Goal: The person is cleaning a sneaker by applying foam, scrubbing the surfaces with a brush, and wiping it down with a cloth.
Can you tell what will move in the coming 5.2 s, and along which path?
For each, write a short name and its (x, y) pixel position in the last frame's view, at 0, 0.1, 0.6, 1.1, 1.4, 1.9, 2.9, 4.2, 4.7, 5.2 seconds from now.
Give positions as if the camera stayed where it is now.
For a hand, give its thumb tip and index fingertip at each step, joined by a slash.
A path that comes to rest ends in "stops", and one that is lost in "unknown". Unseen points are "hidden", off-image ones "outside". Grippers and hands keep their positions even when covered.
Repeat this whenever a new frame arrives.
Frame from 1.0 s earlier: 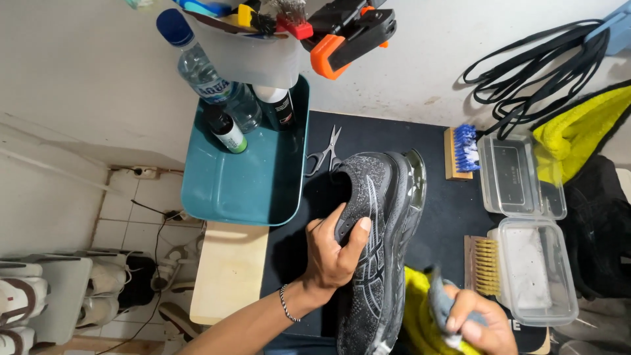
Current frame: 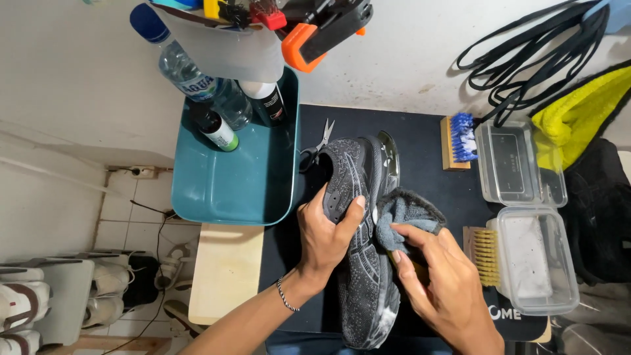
dark grey knit sneaker: (367, 237) (367, 239) (367, 236) (370, 236) (372, 236) (367, 237) (362, 221) (364, 237) (377, 229) (384, 240)
yellow and grey microfiber cloth: (409, 229) (410, 236) (447, 244) (420, 241) (434, 221) (403, 236) (384, 292) hidden hidden (482, 288)
left hand: (359, 199)/(356, 195) (357, 199)/(355, 199) (358, 202)/(357, 203) (358, 199)/(353, 206) (364, 199)/(360, 192) (356, 191)/(357, 183) (348, 188)/(354, 190) (369, 200)/(357, 200) (374, 212)/(363, 212) (380, 227)/(373, 216)
right hand: (399, 259)/(398, 229) (407, 263)/(403, 241) (473, 258)/(511, 193) (417, 253)/(421, 250) (424, 247)/(422, 224) (412, 285)/(415, 279) (396, 321)/(390, 308) unknown

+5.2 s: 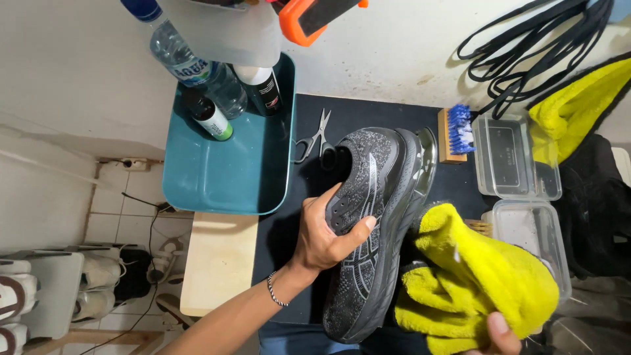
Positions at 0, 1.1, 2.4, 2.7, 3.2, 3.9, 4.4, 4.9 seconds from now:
dark grey knit sneaker: (377, 232) (385, 247) (374, 232) (373, 225) (372, 220) (358, 221) stops
yellow and grey microfiber cloth: (473, 281) (470, 276) (452, 211) (450, 209) (423, 171) (411, 184) (415, 174) (405, 177)
left hand: (372, 218)/(366, 208) (372, 250)/(338, 249) (366, 225)/(352, 197) (366, 219)/(347, 224) (370, 203)/(360, 203) (350, 187)/(354, 177) (350, 189)/(343, 166) (350, 189)/(343, 167)
right hand: (480, 315)/(474, 276) (494, 298)/(522, 265) (480, 199)/(483, 175) (461, 190)/(484, 166) (417, 164)/(432, 137) (412, 119)/(422, 119) (447, 116)/(458, 94) (400, 109)/(391, 99)

